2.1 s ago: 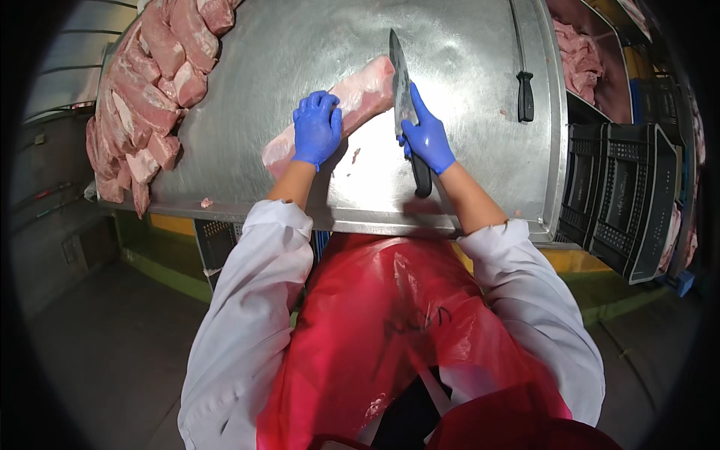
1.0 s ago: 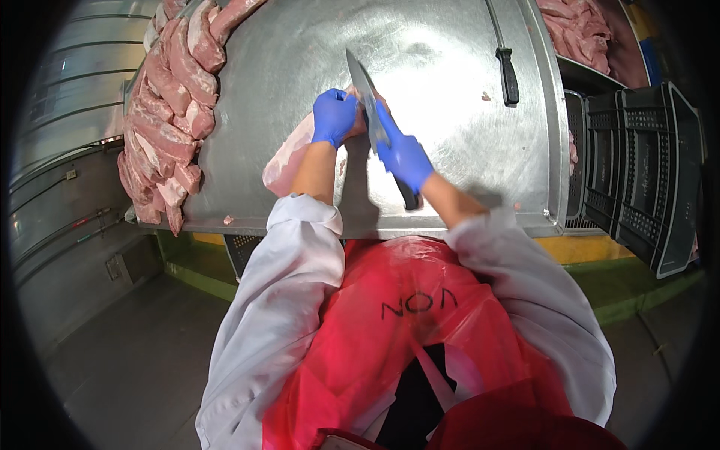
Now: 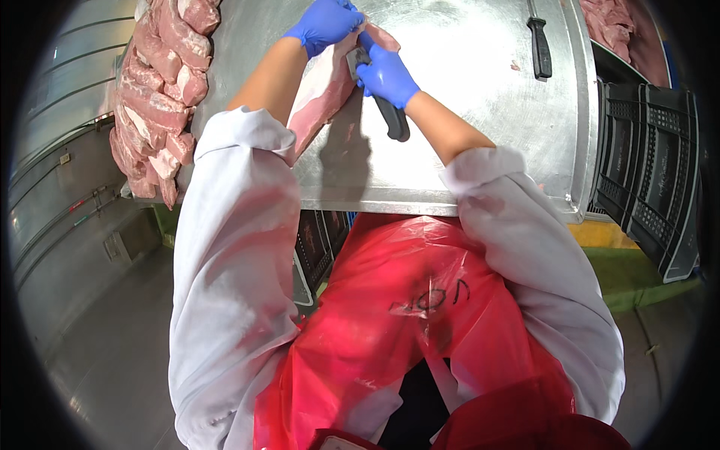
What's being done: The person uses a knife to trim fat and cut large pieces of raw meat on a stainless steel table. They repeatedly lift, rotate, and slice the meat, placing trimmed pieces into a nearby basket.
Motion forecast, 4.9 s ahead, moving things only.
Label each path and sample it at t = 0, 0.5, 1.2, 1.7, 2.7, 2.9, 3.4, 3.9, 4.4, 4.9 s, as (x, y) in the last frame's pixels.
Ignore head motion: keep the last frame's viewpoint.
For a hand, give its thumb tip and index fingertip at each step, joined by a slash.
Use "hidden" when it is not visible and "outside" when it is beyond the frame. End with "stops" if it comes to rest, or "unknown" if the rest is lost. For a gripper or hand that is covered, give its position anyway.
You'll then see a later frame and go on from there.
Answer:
large black-handled knife: (369, 77) (366, 121) (342, 142) (321, 116) (281, 168) (282, 215) (361, 85) (334, 30) (377, 230) (327, 125)
shorter pork loin: (335, 88) (320, 98) (311, 103) (300, 98) (222, 159) (182, 198) (286, 99) (324, 77) (294, 87) (305, 79)
long pale sheet of fat: (328, 62) (309, 78) (299, 92) (276, 99) hidden hidden (605, 185) hidden hidden hidden
left hand: (356, 18)/(352, 25) (331, 14)/(331, 24) outside/(330, 7) outside unknown
right hand: (364, 80)/(363, 42) (365, 122)/(357, 82) (342, 134)/(339, 93) (321, 131)/(314, 91) (276, 164)/(259, 129) (268, 221)/(234, 209) (356, 106)/(355, 70) (342, 45)/(323, 15) (391, 237)/(375, 196) (335, 140)/(325, 101)

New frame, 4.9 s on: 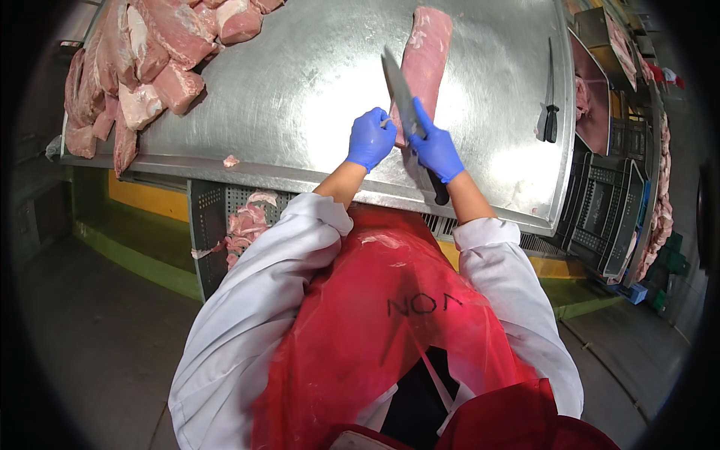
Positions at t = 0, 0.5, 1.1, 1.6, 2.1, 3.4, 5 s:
large black-handled knife: (412, 124) (396, 145) (452, 163) (449, 62) (448, 79) (417, 58) (523, 169)
shorter pork loin: (422, 77) (419, 74) (419, 74) (419, 83) (414, 86) (411, 91) hidden
left hand: (390, 123)/(385, 125) (359, 130)/(355, 129) (279, 154)/(261, 144) (408, 59)/(400, 61) (396, 55)/(394, 63) (322, 168)/(297, 159) (550, 37)/(530, 4)
right hand: (415, 140)/(420, 103) (403, 148)/(396, 113) (464, 163)/(452, 127) (453, 75)/(455, 43) (458, 90)/(436, 62) (434, 74)/(407, 44) (519, 191)/(532, 165)

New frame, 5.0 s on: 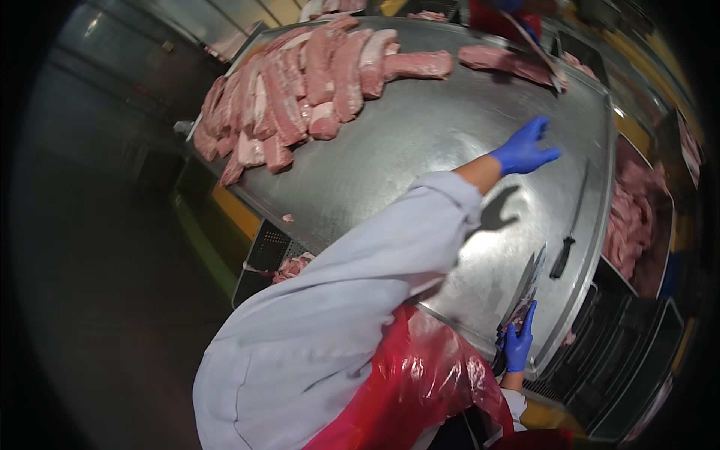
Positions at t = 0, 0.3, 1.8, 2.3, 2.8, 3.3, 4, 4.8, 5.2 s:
large black-handled knife: (522, 306) (488, 278) (504, 282) (526, 273) (516, 212) (490, 216) (445, 267) (493, 364) (530, 301)
long pork loin with fat cap: (283, 99) (273, 103) (403, 202) (475, 191) (473, 207) (462, 201) (455, 211) (436, 212) (440, 214)
left hand: (549, 158)/(538, 123) (319, 130)/(294, 126) (421, 181)/(392, 147) (485, 208)/(482, 164) (491, 203)/(506, 175) (490, 182)/(503, 150) (480, 196)/(491, 162) (435, 172)/(431, 161) (464, 150)/(463, 149)
right hand: (510, 328)/(534, 304) (485, 297)/(505, 271) (494, 290)/(506, 281) (517, 280)/(533, 269) (513, 214)/(530, 195) (484, 220)/(503, 198) (441, 262)/(466, 244) (480, 377)/(511, 357) (522, 314)/(547, 286)

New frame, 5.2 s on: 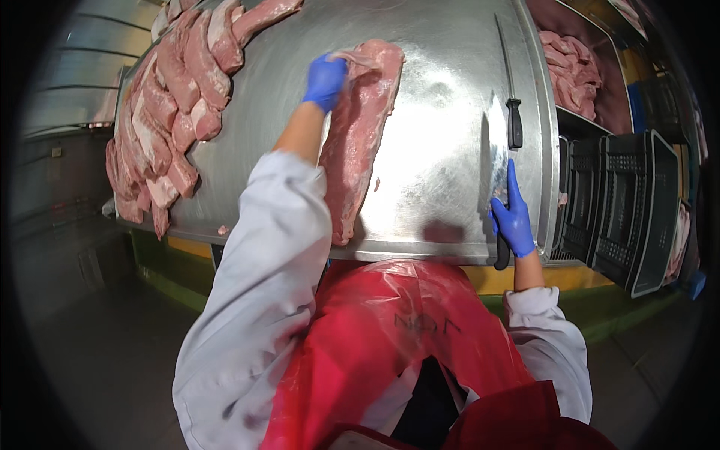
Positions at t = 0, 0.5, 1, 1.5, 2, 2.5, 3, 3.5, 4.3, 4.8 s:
large black-handled knife: (499, 186) (395, 126) (374, 193) (331, 206) (342, 198) (383, 214) (366, 249) (326, 256) (434, 118) (325, 81)
long pork loin with fat cap: (358, 137) (354, 143) (349, 149) (333, 161) (334, 161) (339, 160) (339, 158) (342, 155) (353, 146) (376, 154)
strip of pink meat: (349, 58) (309, 166) (304, 158) (240, 192) (172, 287) hidden hidden hidden hidden hidden
short meat trimming: hidden hidden hidden hidden hidden hidden (311, 218) (257, 268) hidden hidden
left hand: (348, 61)/(348, 61) (328, 134)/(320, 117) (293, 132)/(296, 132) (222, 182)/(224, 177) (163, 303)/(164, 299) (333, 221)/(330, 205) (308, 216)/(312, 214) (245, 283)/(244, 281) (330, 175)/(319, 142) (356, 212)/(337, 179)
right hand: (497, 203)/(512, 163) (397, 140)/(398, 98) (368, 195)/(352, 164) (351, 220)/(327, 190) (344, 206)/(332, 175) (390, 239)/(385, 192) (360, 247)/(342, 220) (331, 256)/(297, 245) (436, 130)/(437, 91) (330, 86)/(308, 69)

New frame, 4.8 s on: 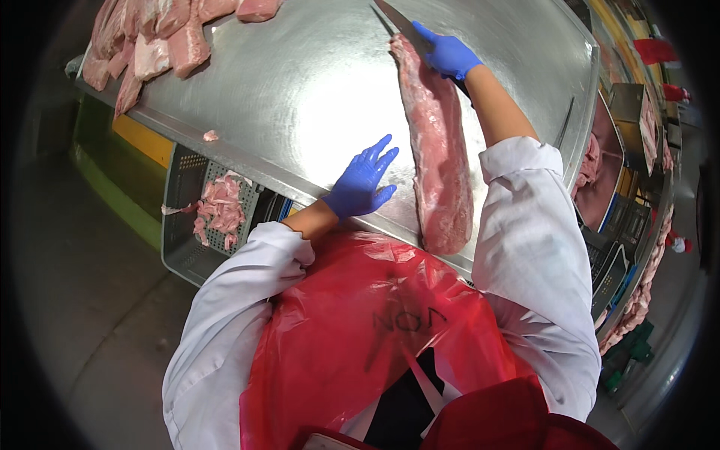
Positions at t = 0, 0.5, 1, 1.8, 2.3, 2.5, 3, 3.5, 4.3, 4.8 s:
large black-handled knife: (425, 47) (436, 75) (473, 223) (394, 81) (408, 120) (416, 141) (420, 149) (480, 199) (448, 216) (511, 240)
long pork loin with fat cap: (438, 144) (434, 138) (432, 150) (434, 154) (431, 151) (429, 151) (427, 151) (428, 159) (427, 185) (419, 172)
long ragged strip of meat and sinew: hidden hidden hidden (382, 97) (386, 110) (391, 116) (409, 121) (407, 137) (452, 216) (190, 265)
left hand: (392, 189)/(395, 149) (317, 157)/(308, 124) (341, 103)/(329, 104) (385, 103)/(384, 111) (382, 101)/(382, 108) (390, 101)/(386, 107) (408, 85)/(407, 90) (386, 60)/(392, 71) (464, 73)/(476, 81) (104, 303)/(103, 285)
right hand: (429, 55)/(416, 25) (442, 88)/(423, 53) (478, 244)/(472, 197) (410, 102)/(397, 65) (424, 142)/(407, 108) (426, 156)/(409, 121) (441, 163)/(414, 133) (484, 197)/(460, 178) (470, 222)/(437, 203) (522, 254)/(511, 219)

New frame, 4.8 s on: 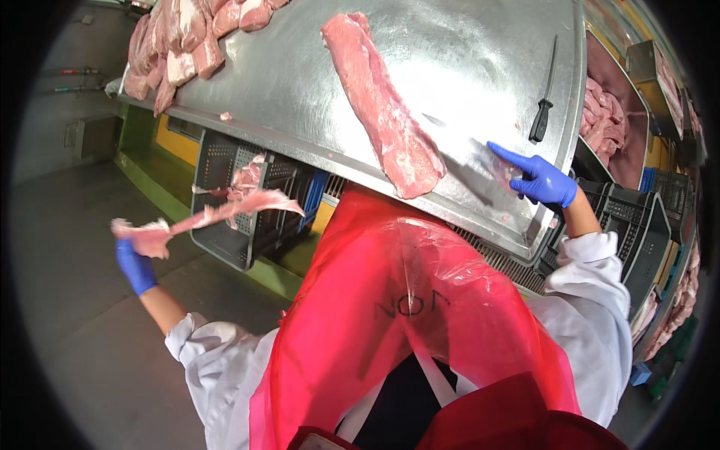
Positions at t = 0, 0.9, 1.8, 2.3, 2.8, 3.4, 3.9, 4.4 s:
large black-handled knife: (501, 171) (506, 251) (522, 231) (502, 221) (467, 157) (455, 113) (423, 130) (445, 126)
long pork loin with fat cap: (380, 107) (421, 90) (407, 79) (408, 75) (414, 77) (430, 84) (420, 75) (389, 73)
left hand: (123, 235)/(126, 224) (445, 125)/(468, 94) (449, 123)/(462, 108) (465, 105)/(463, 106) (471, 88)/(470, 83) (485, 81)/(481, 80) (488, 51)/(484, 56) (368, 26)/(363, 25)
right hand: (519, 188)/(494, 145) (487, 261)/(521, 247) (512, 238)/(540, 226) (503, 214)/(527, 194) (457, 159)/(479, 128) (458, 109)/(479, 84) (422, 128)/(446, 101) (439, 132)/(467, 107)

